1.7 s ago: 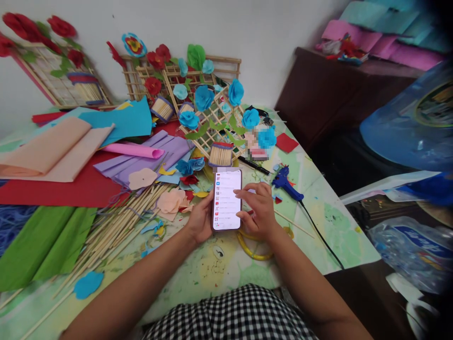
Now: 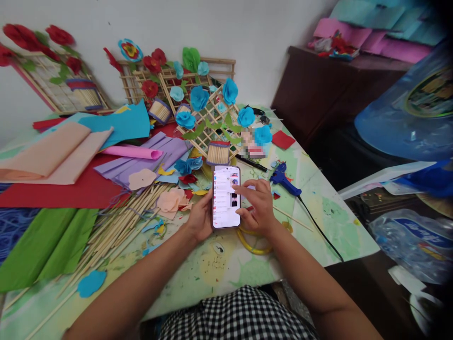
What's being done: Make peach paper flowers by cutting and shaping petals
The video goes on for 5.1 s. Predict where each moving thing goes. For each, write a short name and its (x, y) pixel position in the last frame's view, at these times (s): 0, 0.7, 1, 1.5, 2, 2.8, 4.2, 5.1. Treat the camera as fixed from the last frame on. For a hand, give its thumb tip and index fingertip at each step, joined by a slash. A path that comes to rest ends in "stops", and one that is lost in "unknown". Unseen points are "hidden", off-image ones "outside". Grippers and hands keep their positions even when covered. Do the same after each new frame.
smartphone: (226, 197) (217, 190) (217, 191) (222, 195) (223, 195) (222, 195) (228, 200) (236, 208)
left hand: (215, 191)/(228, 187) (204, 183)/(219, 180) (205, 184)/(221, 181) (209, 188)/(224, 185) (211, 188)/(226, 186) (210, 189)/(226, 187) (215, 192)/(231, 190) (224, 199)/(238, 200)
right hand: (235, 210)/(233, 189) (230, 210)/(229, 182) (230, 208)/(230, 181) (228, 205)/(229, 195) (228, 206)/(230, 196) (228, 210)/(227, 194) (239, 194)/(244, 202) (252, 182)/(254, 194)

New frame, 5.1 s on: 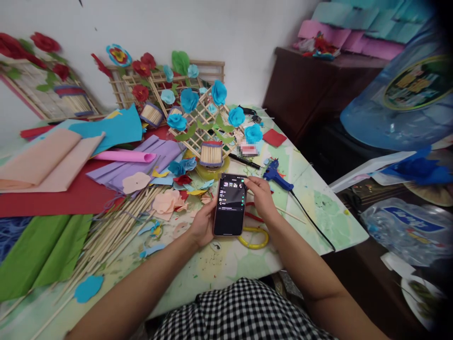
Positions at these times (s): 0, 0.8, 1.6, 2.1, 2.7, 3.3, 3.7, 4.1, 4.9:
smartphone: (230, 205) (225, 186) (254, 157) (267, 143) stops
scissors with yellow and red handles: (248, 225) (248, 225) (248, 225) (248, 225) (248, 225) (248, 225) (225, 230) (232, 217) (231, 195)
curved peach paper scrap: hidden hidden (198, 219) (198, 219) (198, 219) (198, 219) (198, 219) (198, 219) (184, 223)
left hand: (218, 197)/(232, 197) (211, 189)/(223, 185) (189, 197)/(195, 192) (191, 204)/(194, 198) (188, 208)/(189, 202) (172, 206)/(176, 205) (179, 220)/(181, 215) (181, 225)/(185, 226) (183, 216)/(188, 213)
right hand: (244, 179)/(247, 191) (217, 212)/(226, 178) unknown

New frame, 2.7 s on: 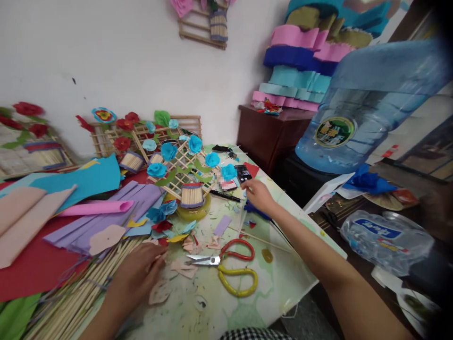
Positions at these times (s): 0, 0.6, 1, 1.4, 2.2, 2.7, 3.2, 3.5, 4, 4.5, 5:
scissors with yellow and red handles: (224, 263) (224, 263) (207, 278) (213, 261) (209, 240) (184, 265) (203, 253) (197, 279) (200, 274) (189, 267) (174, 266)
curved peach paper scrap: (183, 270) (183, 270) (183, 270) (183, 270) (162, 280) (189, 279) (189, 289) (189, 296) stops
small peach paper strip: hidden hidden hidden hidden hidden hidden (175, 272) (175, 272) (175, 272) (176, 278) (187, 278)
left hand: (168, 259)/(169, 251) (149, 261)/(154, 258) (156, 277)/(160, 270) (158, 283)/(163, 284) (162, 270)/(167, 266) (185, 270)/(186, 243) (211, 283)/(223, 269) (169, 258)/(171, 254) (174, 263)/(174, 261) (173, 263)/(175, 265) (184, 273)/(188, 273)
right hand: (251, 191)/(242, 190) (240, 259)/(229, 240) (240, 275)/(222, 255) (241, 258)/(233, 240) (225, 246)/(228, 224) (210, 272)/(211, 247) (229, 252)/(229, 235) (228, 274)/(226, 249) (209, 269)/(217, 244) (193, 272)/(203, 255) (180, 276)/(189, 246)

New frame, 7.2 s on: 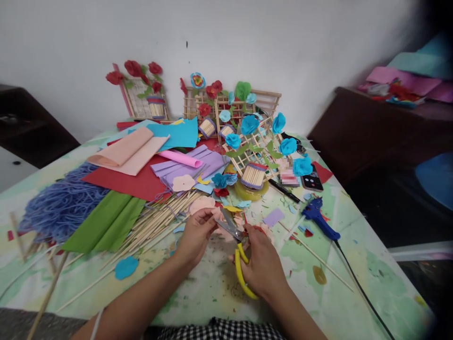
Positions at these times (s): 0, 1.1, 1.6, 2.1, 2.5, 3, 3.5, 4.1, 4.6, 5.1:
scissors with yellow and red handles: (239, 242) (242, 243) (240, 242) (245, 234) (252, 233) (249, 236) stops
small peach paper strip: (218, 217) (220, 217) (222, 220) (225, 214) (237, 216) (233, 221) (229, 220) stops
left hand: (221, 215)/(219, 212) (224, 218)/(222, 213) (230, 226)/(225, 220) (230, 220)/(225, 210) (245, 224)/(238, 214) (238, 226)/(234, 217) (237, 221)/(232, 215) stops

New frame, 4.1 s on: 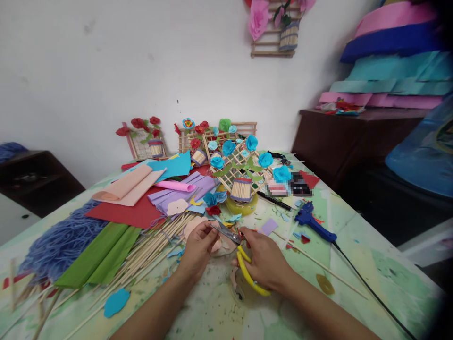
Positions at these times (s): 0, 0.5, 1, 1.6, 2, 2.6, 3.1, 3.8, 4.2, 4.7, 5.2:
scissors with yellow and red handles: (239, 245) (239, 245) (238, 246) (239, 246) (239, 244) (247, 234) (252, 229) (252, 228) (255, 229) (249, 239) (245, 241)
small peach paper strip: (214, 228) (214, 228) (214, 228) (213, 227) (214, 228) (233, 241) (235, 248) (242, 257) (247, 260) (242, 251) (241, 252)
left hand: (220, 228)/(218, 225) (220, 228)/(218, 227) (221, 229)/(218, 228) (220, 227)/(216, 229) (220, 226)/(216, 228) (230, 237)/(228, 237) (232, 239)/(229, 237) (240, 261)/(245, 262) (242, 264)/(246, 267) (245, 258)/(239, 242) (245, 257)/(241, 244)
right hand: (234, 260)/(238, 232) (234, 260)/(237, 233) (234, 262)/(233, 233) (236, 259)/(233, 235) (236, 254)/(233, 238) (238, 251)/(237, 231) (245, 238)/(244, 229) (244, 241)/(244, 229) (246, 241)/(246, 225) (237, 252)/(240, 232) (239, 257)/(238, 231)

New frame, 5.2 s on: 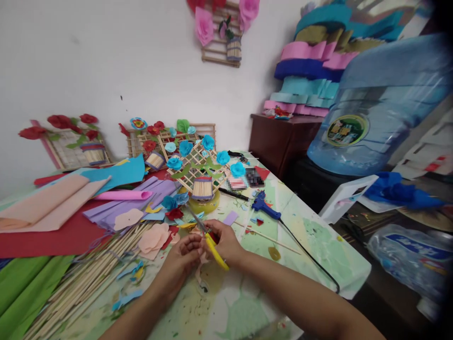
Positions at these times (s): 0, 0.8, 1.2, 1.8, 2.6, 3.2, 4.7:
small peach paper strip: (202, 246) (179, 232) (175, 233) (171, 229) (174, 231) stops
left hand: (206, 248)/(203, 238) (185, 232)/(181, 227) (184, 233)/(179, 227) (176, 228)/(174, 226) (181, 230)/(181, 229) stops

